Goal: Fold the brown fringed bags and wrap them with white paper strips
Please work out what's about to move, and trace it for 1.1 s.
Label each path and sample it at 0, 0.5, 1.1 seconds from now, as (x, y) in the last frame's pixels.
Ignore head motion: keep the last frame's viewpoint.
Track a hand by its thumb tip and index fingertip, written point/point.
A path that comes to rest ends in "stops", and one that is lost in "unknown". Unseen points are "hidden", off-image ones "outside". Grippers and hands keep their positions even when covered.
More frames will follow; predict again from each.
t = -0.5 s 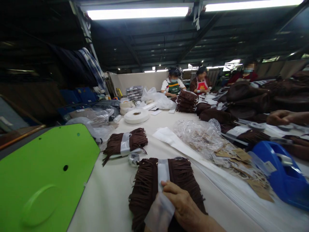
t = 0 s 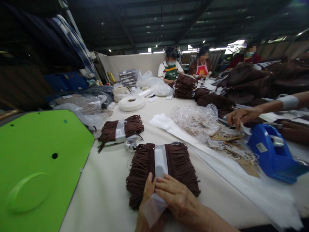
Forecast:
right hand: (164, 196)/(152, 192) (166, 200)/(153, 194) (167, 220)/(156, 208)

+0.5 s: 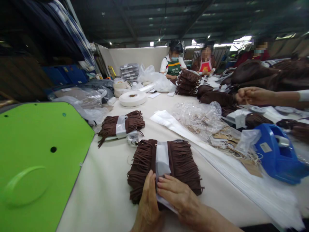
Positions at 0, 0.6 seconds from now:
right hand: (167, 198)/(154, 192) (168, 218)/(156, 206)

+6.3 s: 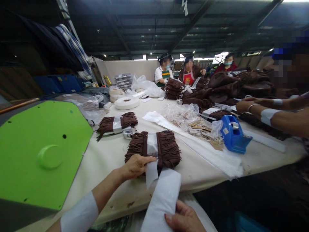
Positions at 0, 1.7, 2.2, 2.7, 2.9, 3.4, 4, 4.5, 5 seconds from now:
flat white folded packet: (163, 201) (171, 167) (173, 167) hidden hidden hidden hidden hidden hidden
left hand: (147, 166)/(157, 161) (149, 164)/(161, 161) (149, 171)/(161, 163) (153, 168)/(161, 162) (152, 169)/(161, 162) (153, 168)/(161, 162) (152, 169)/(160, 162) (152, 170)/(160, 163) (153, 173)/(160, 165)
right hand: (164, 214)/(158, 202) (151, 169)/(150, 171) (162, 178)/(165, 183) (173, 166)/(169, 158) (175, 160)/(170, 158) (181, 166)/(177, 157) (189, 168)/(183, 161) (162, 197)/(159, 203) (163, 169)/(155, 164)

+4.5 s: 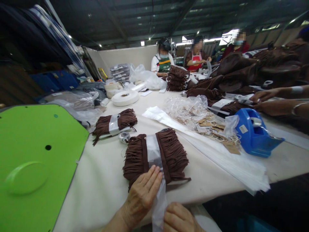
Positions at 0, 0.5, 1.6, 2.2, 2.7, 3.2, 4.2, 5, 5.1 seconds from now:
white paper strip: (156, 164) (156, 161) (156, 171) (156, 171) (156, 168) (156, 166) (157, 169) (154, 160) (154, 158)
left hand: (155, 186)/(164, 176) (156, 191)/(164, 178) (153, 197)/(161, 190) (153, 195)/(161, 183) (159, 186)/(162, 183) (161, 186)/(162, 185) (159, 191)/(163, 185) (151, 183)/(145, 167) (151, 183)/(149, 170)
right hand: (167, 224)/(165, 227) (168, 191)/(157, 184) (152, 177)/(145, 157) (154, 179)/(145, 157) (154, 177)/(145, 157) (156, 170)/(147, 155) (169, 229)/outside (160, 169)/(157, 173) (159, 168)/(158, 173)

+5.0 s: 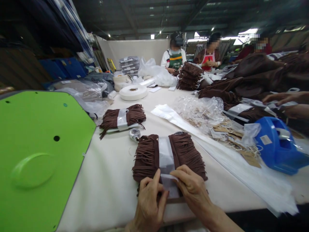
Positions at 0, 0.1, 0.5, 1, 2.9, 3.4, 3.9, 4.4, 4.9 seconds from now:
brown fringed bag: (168, 162) (167, 161) (168, 162) (168, 163) hidden hidden hidden (164, 167) (166, 165)
piece of clear tape: hidden hidden hidden hidden outside outside (259, 189) (164, 158) (164, 158)
left hand: (163, 191)/(159, 173) (163, 190)/(163, 176) (166, 195)/(171, 187) (167, 196)/(171, 189) unknown
right hand: (174, 176)/(169, 179) (172, 174)/(170, 179) (171, 172)/(171, 177) (170, 170)/(171, 177) outside/(305, 176) outside (266, 200)/(269, 217) (167, 164)/(170, 165) (167, 163)/(168, 159)

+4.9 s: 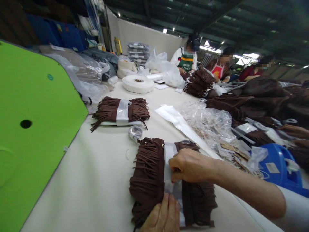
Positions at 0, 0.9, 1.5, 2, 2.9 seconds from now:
brown fringed bag: (171, 182) (175, 186) (179, 185) (173, 178) (173, 172)
white paper strip: (172, 182) (174, 184) (178, 185) (175, 180) (169, 174)
left hand: (175, 218)/(176, 203) (174, 224)/(177, 206) outside/(179, 220) (175, 171)/(171, 153) (143, 152)/(143, 155)
right hand: (174, 180)/(176, 175) (183, 165)/(176, 164) (193, 230)/outside (192, 191)/(182, 182) (165, 154)/(164, 143)

